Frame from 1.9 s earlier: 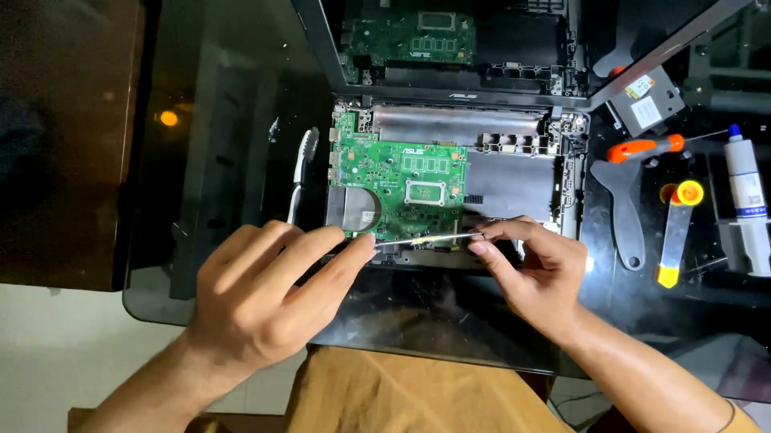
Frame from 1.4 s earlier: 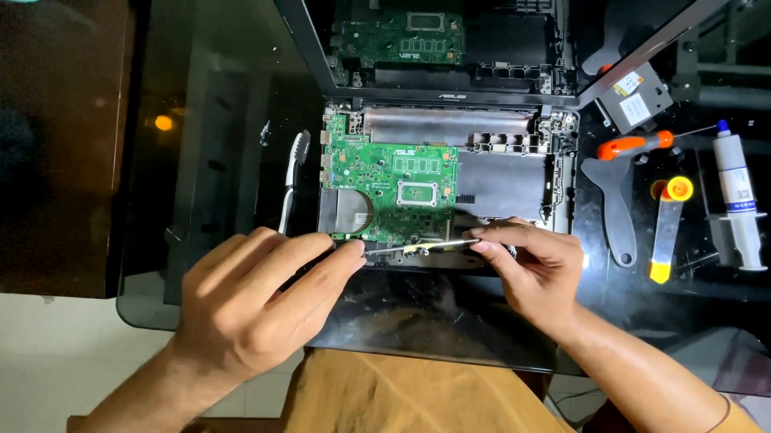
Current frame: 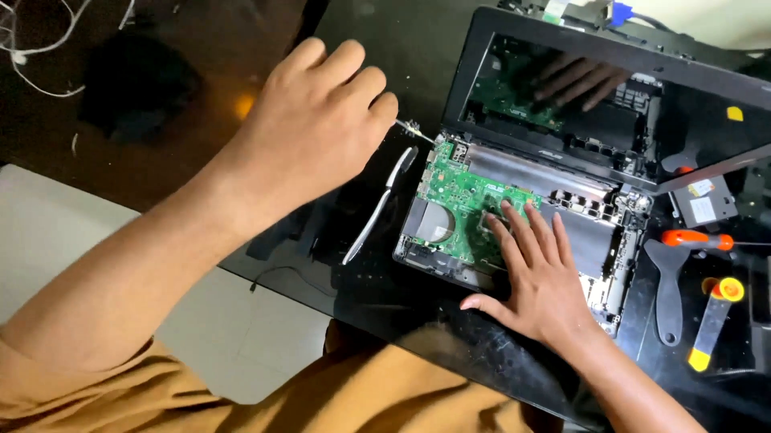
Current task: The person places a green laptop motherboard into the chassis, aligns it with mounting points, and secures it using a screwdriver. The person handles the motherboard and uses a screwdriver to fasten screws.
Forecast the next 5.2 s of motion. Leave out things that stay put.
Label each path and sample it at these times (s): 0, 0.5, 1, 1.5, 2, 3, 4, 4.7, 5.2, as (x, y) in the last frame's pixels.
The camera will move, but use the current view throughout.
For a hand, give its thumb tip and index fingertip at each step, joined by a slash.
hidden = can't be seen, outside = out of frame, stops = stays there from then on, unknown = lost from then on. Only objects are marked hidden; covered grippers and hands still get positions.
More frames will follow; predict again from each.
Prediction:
left hand: (354, 96)/(347, 139) (421, 89)/(407, 123) (426, 93)/(418, 112) (442, 100)/(423, 123) (439, 105)/(430, 109) (452, 106)/(433, 117) (461, 102)/(443, 108) (443, 94)/(428, 107) (454, 95)/(438, 106)

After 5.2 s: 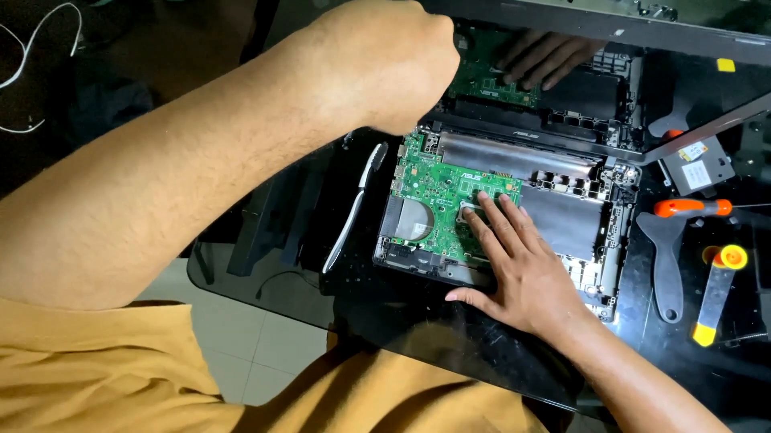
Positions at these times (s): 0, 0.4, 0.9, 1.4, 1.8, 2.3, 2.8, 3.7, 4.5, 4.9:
thin black-handled screwdriver: hidden hidden hidden (414, 119) (409, 129) (453, 230) (454, 254) (457, 260) (447, 255) (429, 240)
left hand: (412, 80)/(397, 93) (413, 89)/(400, 96) (408, 79)/(394, 97) (402, 56)/(372, 82) (377, 80)/(360, 114) (436, 235)/(423, 228) (443, 260)/(431, 254) (444, 268)/(435, 259) (434, 264)/(424, 257) (404, 253)/(406, 243)
right hand: (447, 300)/(468, 211) (447, 299)/(467, 211) (447, 298)/(467, 211) (448, 298)/(468, 210) (450, 302)/(471, 209) (507, 250)/(532, 237) (512, 246)/(511, 246) (511, 249)/(521, 260) (506, 245)/(511, 247) (550, 229)/(558, 232)

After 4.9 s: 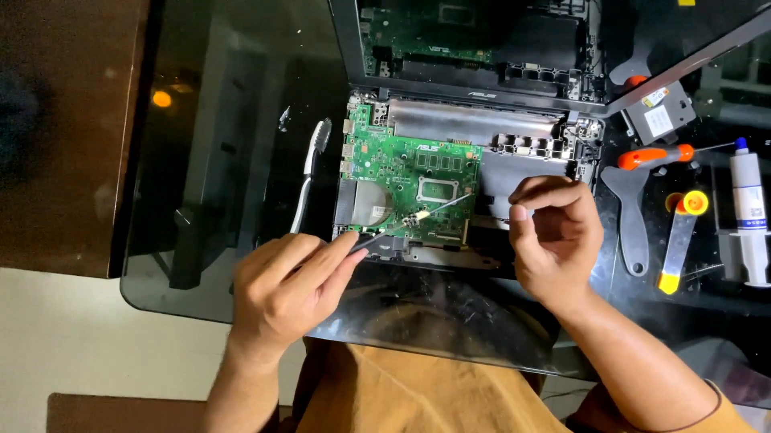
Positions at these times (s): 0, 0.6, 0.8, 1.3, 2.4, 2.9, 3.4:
thin black-handled screwdriver: (383, 233) (389, 251) (392, 251) (387, 252) (286, 179) (356, 127) (368, 124)
left hand: (357, 252)/(358, 240) (354, 265)/(360, 251) (356, 264)/(362, 251) (360, 266)/(354, 256) (260, 175)/(254, 191) (283, 78)/(301, 116) (306, 79)/(321, 111)
right hand: (514, 205)/(521, 207) (496, 217)/(519, 201) (496, 216)/(519, 199) (489, 227)/(512, 214) (424, 280)/(433, 192) (425, 289)/(428, 195) (425, 288)/(428, 195)

